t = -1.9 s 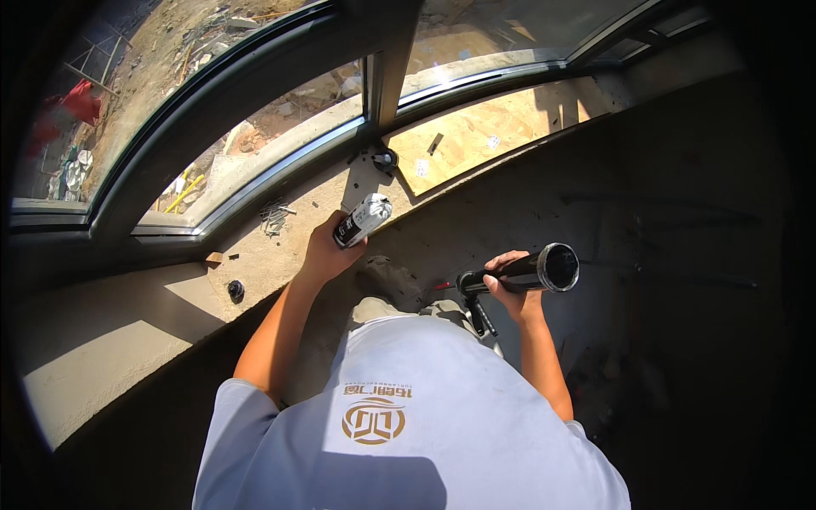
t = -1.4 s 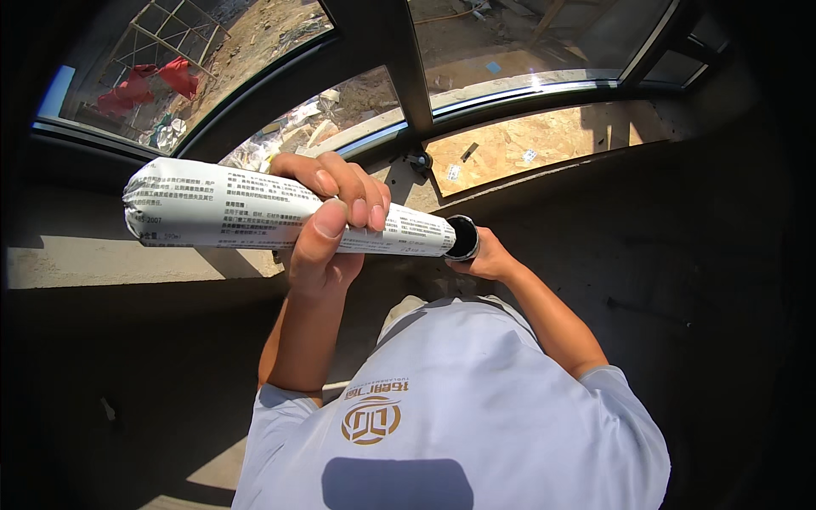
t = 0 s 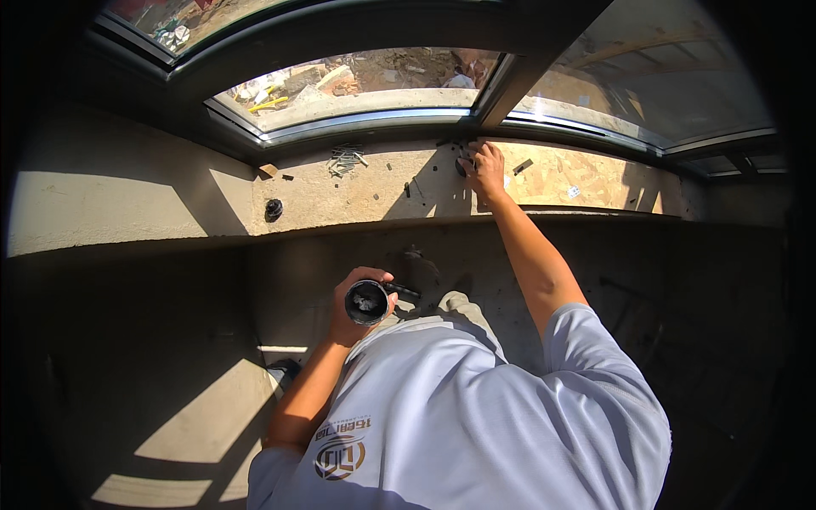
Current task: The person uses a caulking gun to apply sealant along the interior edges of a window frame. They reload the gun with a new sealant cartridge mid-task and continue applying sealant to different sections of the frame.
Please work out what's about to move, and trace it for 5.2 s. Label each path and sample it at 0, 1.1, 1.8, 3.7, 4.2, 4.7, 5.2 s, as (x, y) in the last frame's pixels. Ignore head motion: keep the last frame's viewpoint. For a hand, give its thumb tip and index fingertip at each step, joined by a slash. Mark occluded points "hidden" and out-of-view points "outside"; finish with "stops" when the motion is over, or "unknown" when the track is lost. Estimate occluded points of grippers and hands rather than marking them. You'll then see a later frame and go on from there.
black caulking gun: (370, 301) (452, 269) (455, 251) hidden (748, 208) (718, 346) (675, 312)
black end cap with grey nozzle: (465, 164) (461, 276) (484, 255) hidden hidden hidden (734, 247)
left hand: (394, 298)/(384, 280) (450, 300)/(492, 253) (474, 286)/(485, 243) unknown
right hand: (463, 164)/(467, 154) (469, 308)/(456, 213) (449, 297)/(485, 175) (592, 324)/(585, 315) (556, 323)/(555, 312) (631, 349)/(642, 364) (603, 376)/(612, 377)

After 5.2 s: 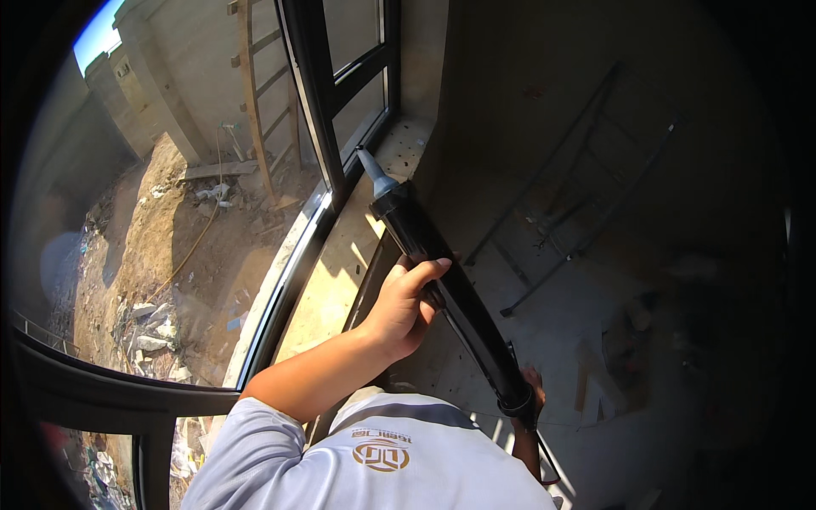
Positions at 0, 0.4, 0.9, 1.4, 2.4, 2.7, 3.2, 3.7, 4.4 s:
black caulking gun: (459, 303) (459, 218) (417, 100) (366, 120) (337, 98) (329, 101) (328, 104) (328, 107) (327, 111)
black end cap with grey nozzle: (389, 195) (395, 108) (315, 32) (288, 58) (273, 46) (271, 46) (268, 49) stops
left hand: (439, 256)/(448, 256) (405, 158)/(429, 160) (350, 48)/(390, 56) (323, 64)/(350, 76) (302, 49)/(338, 60) (303, 51)/(332, 63) (310, 52)/(332, 66) stops
right hand: (515, 382)/(524, 369) (492, 380)/(501, 357) (483, 294)/(469, 246) (398, 262)/(407, 230) (347, 226)/(380, 208) (327, 233)/(354, 216) (321, 229)/(342, 216) (321, 237)/(342, 223) (320, 241)/(342, 226)

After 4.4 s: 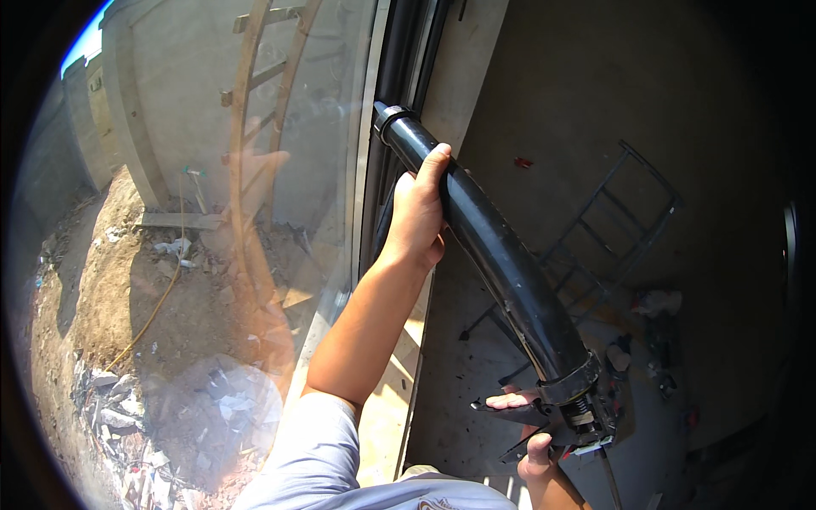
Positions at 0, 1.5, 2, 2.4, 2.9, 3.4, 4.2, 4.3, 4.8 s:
black caulking gun: (500, 259) (454, 316) (440, 338) (428, 356) (420, 367) (417, 370) (412, 375) stops
black end cap with grey nozzle: (389, 120) (383, 205) (378, 238) (372, 264) (369, 281) (370, 291) (367, 299) stops
left hand: (444, 148)/(457, 173) (415, 241)/(434, 254) (410, 274)/(423, 281) (401, 297)/(419, 302) (398, 313)/(410, 312) (396, 320)/(407, 321) (392, 327)/(403, 329) stops
right hand: (543, 444)/(509, 401) (483, 463)/(492, 426) (473, 468)/(479, 444) (464, 477)/(472, 457) (458, 472)/(463, 462) (454, 462)/(459, 456) (449, 469)/(461, 453) (450, 464)/(461, 453) (449, 451)/(462, 456)

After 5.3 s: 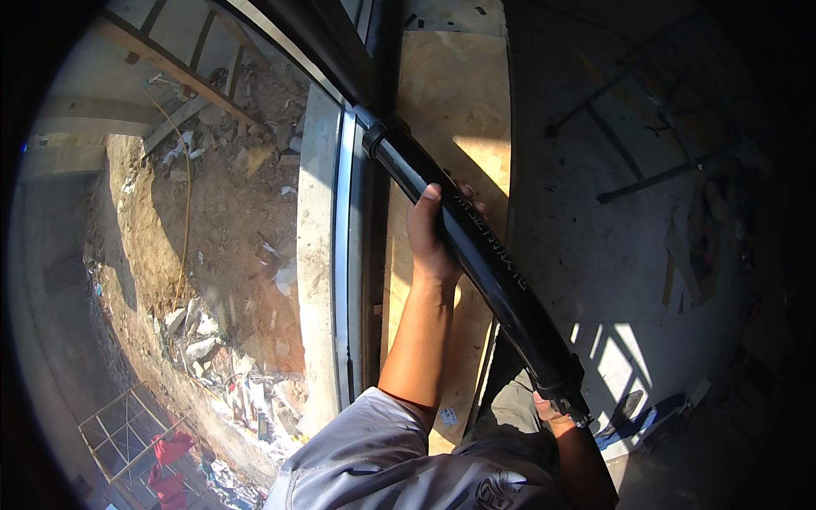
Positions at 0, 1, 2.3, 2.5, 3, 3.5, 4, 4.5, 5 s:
black caulking gun: (482, 258) (580, 213) (611, 177) (610, 195) (603, 247) (581, 357) (558, 390) (553, 392) (535, 409)
black end cap with grey nozzle: (377, 133) (367, 127) (346, 177) (349, 198) (348, 255) (341, 336) (345, 370) (347, 371) (345, 385)
left hand: (429, 188)/(453, 182) (437, 113)/(462, 126) (428, 112)/(466, 130) (432, 129)/(465, 144) (423, 176)/(461, 190) (412, 249)/(454, 262) (410, 292)/(446, 296) (412, 304)/(446, 304) (406, 322)/(443, 324)
right hand: (527, 391)/(551, 371) (663, 398)/(630, 347) (777, 320)/(716, 364) (775, 334)/(714, 379) (774, 348)/(718, 395) (722, 464)/(668, 483) (698, 485)/(651, 498) (690, 487)/(652, 496) (676, 507)/(644, 509)

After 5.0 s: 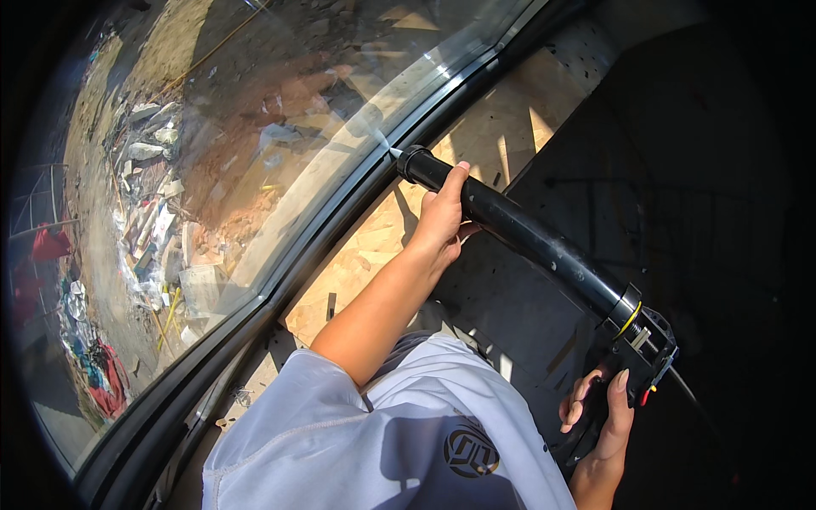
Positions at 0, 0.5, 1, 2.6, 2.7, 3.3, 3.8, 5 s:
black caulking gun: (538, 245) (520, 259) (504, 323) (372, 381) (372, 378) (367, 383) (347, 370) (379, 245)
black end cap with grey nozzle: (411, 162) (387, 185) (348, 296) (296, 434) (296, 432) (294, 441) (286, 415) (320, 304)
left hand: (464, 163)/(474, 188) (440, 183)/(452, 207) (402, 274)/(418, 279) (311, 386)/(324, 374) (312, 381)/(326, 370) (308, 408)/(315, 396) (305, 371)/(323, 365) (295, 366)/(292, 363)
right hand: (629, 368)/(586, 395) (634, 364)/(591, 372) (658, 351)/(608, 344) (479, 322)/(496, 321) (476, 323)/(494, 323) (463, 311)/(465, 301) (442, 308)/(468, 316) (466, 195)/(486, 197)

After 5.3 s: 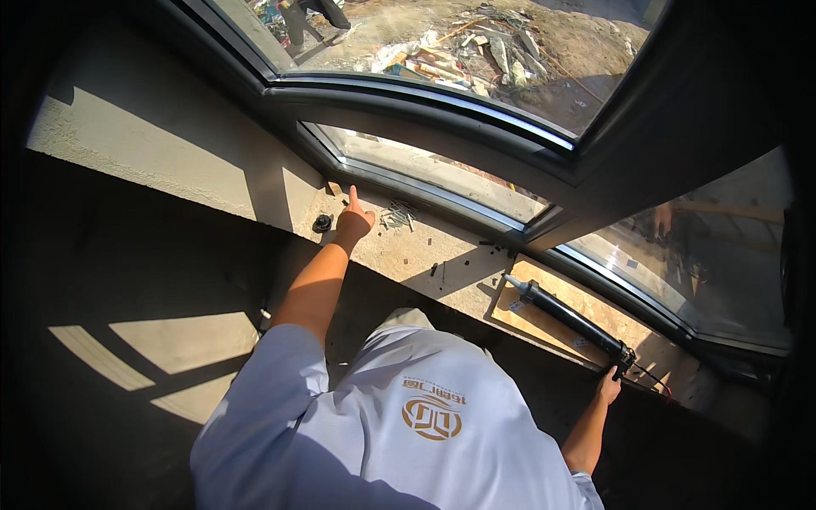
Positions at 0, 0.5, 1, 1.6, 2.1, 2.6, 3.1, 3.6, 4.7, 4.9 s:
left hand: (368, 213)/(349, 186) (400, 227)/(409, 193) (432, 234)/(419, 198) (457, 225)/(427, 194) (507, 271)/(497, 233) (507, 257)/(514, 238) (500, 254)/(511, 230) (467, 238)/(467, 209) (456, 230)/(462, 207) (454, 243)/(460, 227)
right hand: (615, 365)/(617, 379) (559, 387)/(566, 394) (507, 402)/(513, 405) (535, 409)/(538, 410) (561, 408)/(563, 408) (569, 412)/(571, 413) (573, 408)/(575, 407) (570, 406)/(572, 405) (568, 392)/(569, 391) (560, 398)/(562, 396)

